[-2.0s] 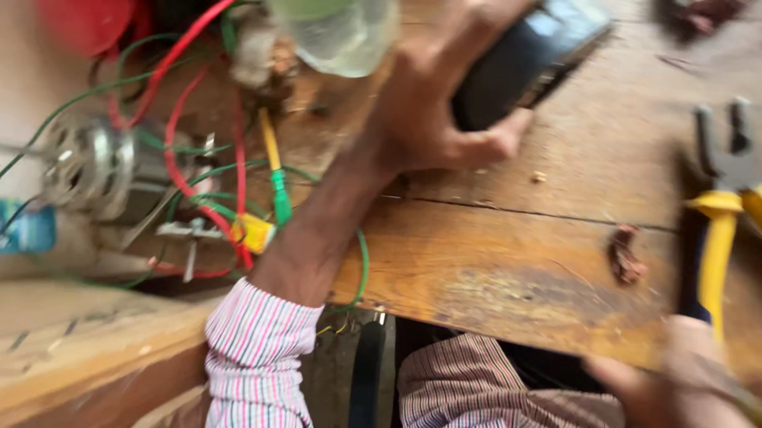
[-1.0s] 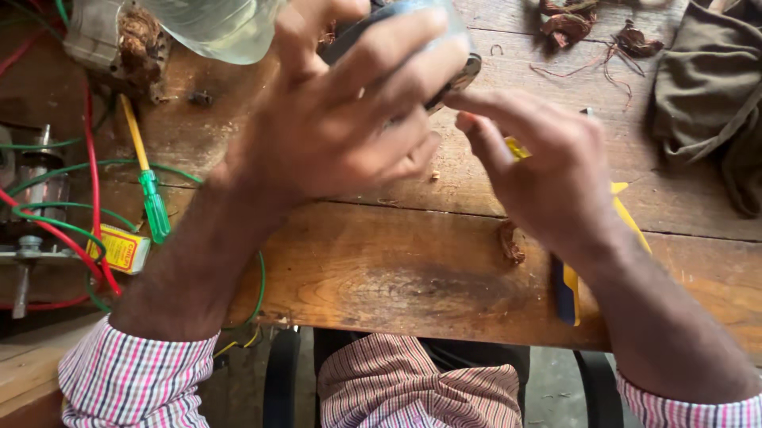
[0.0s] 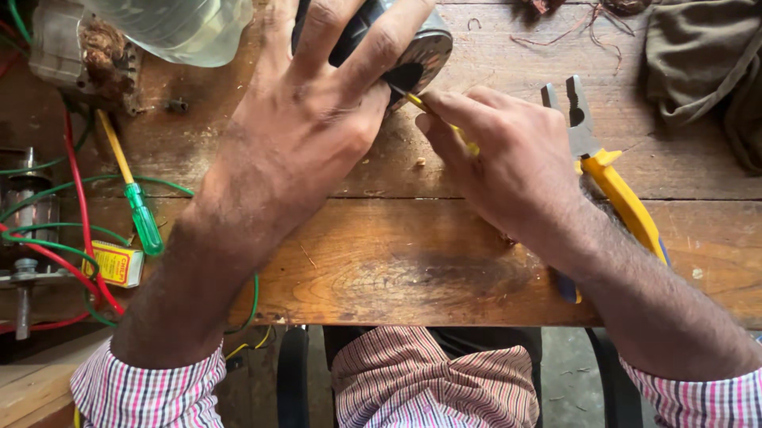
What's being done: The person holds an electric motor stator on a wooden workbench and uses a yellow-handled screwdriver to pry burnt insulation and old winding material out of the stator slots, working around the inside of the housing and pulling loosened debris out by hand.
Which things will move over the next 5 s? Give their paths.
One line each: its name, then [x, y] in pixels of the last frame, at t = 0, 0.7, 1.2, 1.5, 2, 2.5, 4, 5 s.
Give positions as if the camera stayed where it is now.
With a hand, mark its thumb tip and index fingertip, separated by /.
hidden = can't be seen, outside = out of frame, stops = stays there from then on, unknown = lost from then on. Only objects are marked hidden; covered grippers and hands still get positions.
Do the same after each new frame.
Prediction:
dark round motor stator: [381, 45] [387, 42] [391, 45] [390, 43] [391, 37] [389, 45] [373, 58] [370, 60]
yellow-handled screwdriver: [450, 126] [446, 125] [454, 112] [452, 115] [464, 110] [451, 134] [454, 106] [441, 132]
left hand: [361, 110]/[382, 63] [373, 110]/[384, 80] [369, 98]/[381, 71] [373, 102]/[382, 75] [383, 107]/[391, 77] [372, 105]/[374, 86] [361, 53]/outside [331, 27]/[355, 7]
right hand: [429, 128]/[426, 106] [407, 116]/[426, 119] [417, 110]/[420, 109] [419, 118]/[435, 117] [428, 109]/[451, 112] [419, 136]/[450, 133] [434, 116]/[464, 116] [413, 149]/[398, 90]

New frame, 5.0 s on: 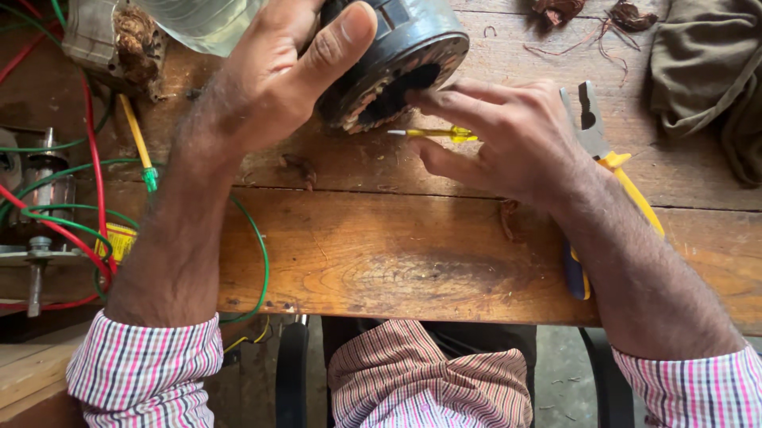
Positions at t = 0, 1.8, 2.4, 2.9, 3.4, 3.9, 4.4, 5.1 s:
yellow-handled screwdriver: [450, 134] [473, 116] [463, 110] [449, 114] [451, 122] [463, 125] [458, 112] [473, 101]
right hand: [422, 150]/[411, 92] [450, 116]/[462, 108] [438, 102]/[441, 90] [454, 88]/[444, 104] [440, 112]/[441, 117] [431, 148]/[445, 122] [426, 131]/[427, 101] [441, 119]/[436, 104]

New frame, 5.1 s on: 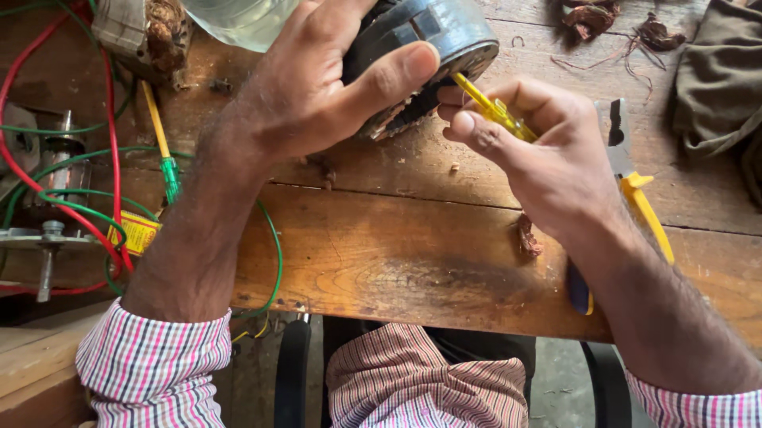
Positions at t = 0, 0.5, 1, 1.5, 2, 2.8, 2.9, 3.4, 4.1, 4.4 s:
yellow-handled screwdriver: [494, 111] [502, 110] [571, 83] [588, 77] [494, 143] [492, 143] [493, 144] [483, 147] [459, 138] [476, 148]
left hand: [415, 61]/[411, 16] [416, 61]/[404, 16] [408, 63]/outside [422, 57]/outside [415, 71]/outside [416, 69]/outside [415, 69]/outside [415, 66]/outside [413, 65]/outside unknown
right hand: [461, 126]/[457, 111] [470, 116]/[467, 116] [546, 95]/[553, 81] [552, 76]/[601, 26] [470, 148]/[478, 133] [463, 140]/[468, 130] [462, 139]/[467, 129] [458, 143]/[465, 135] [456, 140]/[442, 145] [459, 139]/[447, 137]

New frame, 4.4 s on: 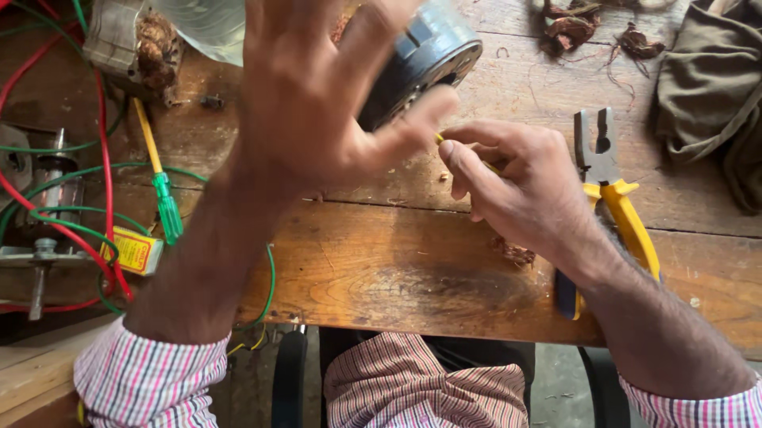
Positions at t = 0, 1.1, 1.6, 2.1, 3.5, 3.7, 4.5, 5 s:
dark round motor stator: [409, 66] [403, 64] [403, 61] [402, 62] [401, 60] [401, 60] [402, 61] [396, 57]
yellow-handled screwdriver: [467, 156] [460, 159] [455, 160] [458, 164] [460, 152] [458, 151] [485, 130] [488, 128]
right hand: [450, 148]/[438, 146] [440, 151]/[429, 143] [439, 151]/[426, 142] [441, 157]/[437, 145] [439, 151]/[437, 133] [438, 150]/[436, 133] [461, 123]/[470, 110] [472, 122]/[474, 107]

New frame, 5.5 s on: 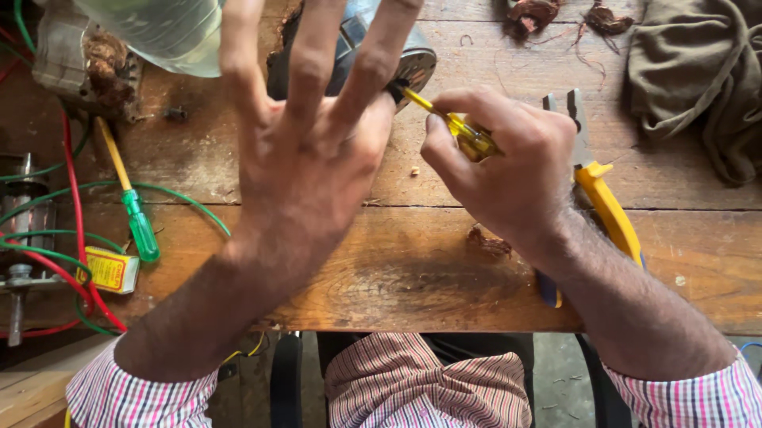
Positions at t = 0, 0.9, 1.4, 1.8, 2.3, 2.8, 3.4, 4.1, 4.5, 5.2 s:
dark round motor stator: [357, 57] [350, 57] [347, 63] [353, 60] [354, 62] [380, 60] [371, 58] [362, 83] [359, 87] [345, 88]
yellow-handled screwdriver: [457, 125] [434, 123] [433, 128] [436, 126] [435, 129] [449, 128] [468, 120] [480, 107] [426, 172] [452, 132]
left hand: [317, 120]/[342, 95] [336, 101]/[339, 69] [318, 111]/[333, 84] [347, 100]/[354, 79] [350, 99]/[333, 96] [363, 102]/[364, 74] [397, 59]/outside [286, 78]/[316, 55] [331, 126]/[354, 58] [278, 82]/[298, 59]
right hand: [433, 118]/[439, 106] [413, 126]/[418, 101] [411, 131]/[416, 105] [415, 127]/[420, 101] [415, 129]/[420, 101] [427, 128]/[433, 105] [443, 113]/[450, 99] [462, 105]/[462, 101] [408, 177]/[389, 124] [434, 129]/[427, 116]

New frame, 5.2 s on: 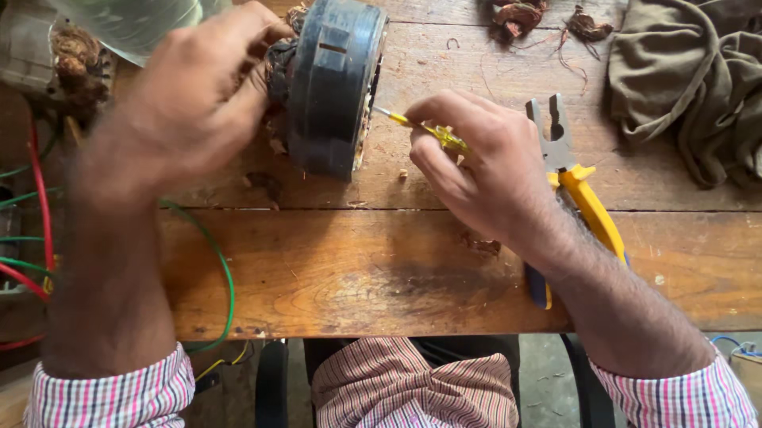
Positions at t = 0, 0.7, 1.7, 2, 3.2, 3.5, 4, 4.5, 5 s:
dark round motor stator: [331, 89] [333, 91] [336, 93] [333, 98] [320, 103] stops
yellow-handled screwdriver: [438, 134] [423, 142] [418, 144] [412, 151] [398, 147] [395, 152] [426, 134] [415, 142] [413, 144]
left hand: [262, 82]/[283, 59] [314, 123]/[333, 84] [317, 124]/[335, 63] [320, 114]/[333, 81] [320, 135]/[340, 78] [294, 122]/[313, 97] [302, 123]/[322, 83] [304, 122]/[326, 69] [312, 125]/[335, 68]
right hand: [420, 131]/[414, 119] [399, 143]/[393, 122] [397, 145]/[387, 123] [384, 143]/[373, 120] [381, 146]/[373, 122] [370, 144]/[359, 118] [403, 130]/[404, 121] [398, 144]/[397, 133] [397, 142]/[395, 131]

